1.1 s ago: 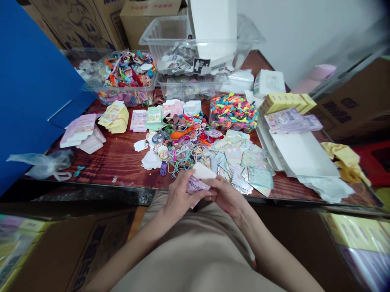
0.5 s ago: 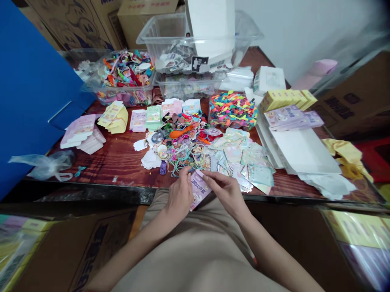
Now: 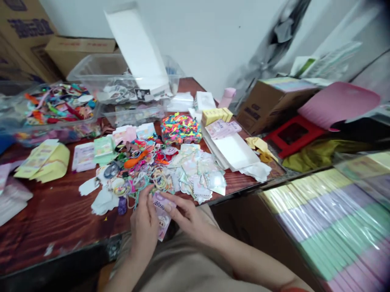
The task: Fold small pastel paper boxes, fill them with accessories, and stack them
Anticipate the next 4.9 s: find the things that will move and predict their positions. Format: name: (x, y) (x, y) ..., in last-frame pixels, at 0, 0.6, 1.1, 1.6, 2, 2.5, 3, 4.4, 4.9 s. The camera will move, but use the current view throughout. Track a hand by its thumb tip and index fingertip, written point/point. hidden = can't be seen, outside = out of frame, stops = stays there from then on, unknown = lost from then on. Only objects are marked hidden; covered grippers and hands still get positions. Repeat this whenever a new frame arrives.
small purple paper box: (161, 213) (198, 165) (220, 134) (221, 134) (218, 133) (220, 128) (221, 126) hidden hidden
bunch of purple paper boxes: (223, 128) (223, 128) (231, 127) (235, 128) (231, 128) (235, 123) (237, 121) (230, 119) (216, 125)
left hand: (150, 197)/(153, 185) (203, 172)/(195, 145) (220, 144)/(222, 124) (220, 142)/(223, 125) (217, 142)/(220, 124) (222, 137)/(219, 122) (223, 134)/(222, 114) (217, 134)/(220, 120) (92, 150)/(86, 149)
right hand: (166, 208)/(157, 193) (232, 133)/(230, 131) (229, 131)/(227, 128) (226, 134)/(221, 131) (238, 126)/(239, 123) (229, 123)/(233, 117) (227, 126)/(233, 116) (224, 125)/(228, 117) unknown

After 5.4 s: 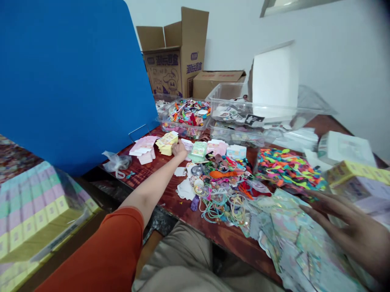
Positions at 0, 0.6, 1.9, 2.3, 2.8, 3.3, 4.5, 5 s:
small purple paper box: hidden hidden (234, 242) (223, 255) (242, 253) (237, 256) (190, 212) (168, 204)
right hand: (309, 211)/(301, 192) (282, 210)/(276, 204) (243, 224)/(242, 208) (246, 248)/(238, 241) (254, 238)/(244, 224) (254, 238)/(241, 224) (225, 197)/(222, 189) (243, 180)/(241, 187)

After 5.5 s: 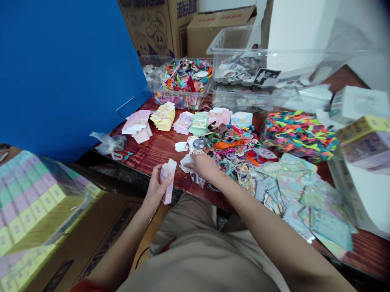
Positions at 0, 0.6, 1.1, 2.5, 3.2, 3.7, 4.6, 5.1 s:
small purple paper box: (168, 180) (166, 175) (169, 176) (231, 198) (248, 211) (254, 215) (257, 211) (262, 214)
clear plastic accessory packet: (199, 176) (202, 183) (202, 184) (322, 240) (351, 286) (343, 273) (331, 254) (341, 251)
pastel printed sachet: hidden hidden hidden hidden (329, 224) (319, 216) (314, 202) (306, 209)
left hand: (173, 174)/(166, 167) (176, 178)/(162, 168) (178, 181)/(165, 169) (238, 208)/(228, 181) (254, 223)/(247, 193) (259, 228)/(254, 196) (263, 225)/(257, 195) (269, 229)/(263, 197)
right hand: (186, 165)/(191, 162) (185, 169)/(191, 160) (193, 162)/(192, 165) (304, 202)/(326, 198) (323, 235)/(342, 223) (318, 230)/(336, 214) (312, 216)/(327, 203) (325, 211)/(317, 212)

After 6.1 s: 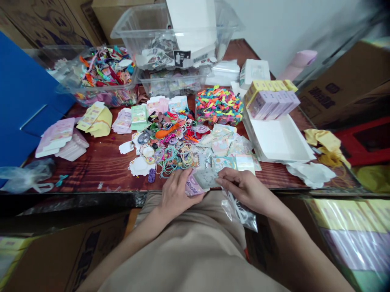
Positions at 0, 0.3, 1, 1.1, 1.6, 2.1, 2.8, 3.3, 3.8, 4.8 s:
small purple paper box: (195, 185) (202, 187) (198, 189) (193, 190) (174, 184) (169, 187) (173, 177) (178, 172) (173, 169) (179, 173)
clear plastic accessory packet: (239, 213) (224, 186) hidden hidden hidden hidden hidden hidden hidden hidden
left hand: (202, 190)/(193, 168) (204, 193)/(196, 172) (205, 196)/(196, 176) (200, 195)/(193, 175) (183, 192)/(168, 170) (179, 197)/(162, 172) (185, 182)/(168, 163) (185, 179)/(170, 159) (182, 176)/(165, 158) (189, 177)/(173, 160)
right hand: (216, 180)/(221, 187) (211, 166)/(214, 168) (200, 174)/(192, 172) (197, 185)/(183, 178) (188, 156)/(182, 154) (187, 141)/(190, 144) (177, 168)/(178, 168) (211, 111)/(211, 108) (208, 99)/(218, 107) (183, 170)/(181, 175)

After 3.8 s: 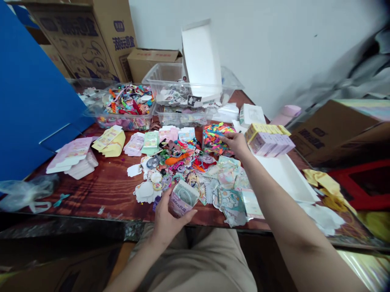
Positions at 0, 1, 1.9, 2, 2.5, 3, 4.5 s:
small purple paper box: (182, 200) (190, 205) (190, 207) (192, 209) (195, 213) (194, 213) (197, 225)
left hand: (191, 208)/(174, 186) (199, 211)/(184, 190) (200, 213)/(185, 192) (201, 214)/(187, 193) (201, 220)/(190, 195) (202, 223)/(188, 195) (188, 200)/(188, 192)
right hand: (216, 135)/(225, 143) (195, 203)/(192, 208) (197, 199)/(194, 196) (197, 201)/(196, 199) (203, 205)/(201, 211) (205, 210)/(192, 210) (201, 219)/(192, 201)

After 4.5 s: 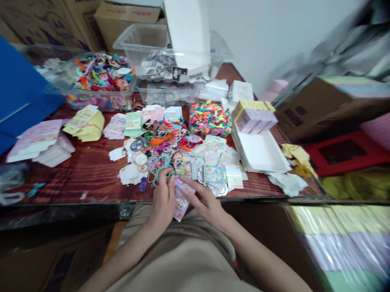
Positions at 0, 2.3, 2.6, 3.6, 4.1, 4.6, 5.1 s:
left hand: (173, 177)/(173, 170) (87, 171)/(88, 169) (63, 175)/(68, 173) unknown
right hand: (184, 193)/(177, 178) (196, 171)/(187, 167) (183, 177)/(176, 172) (182, 177)/(174, 174) stops

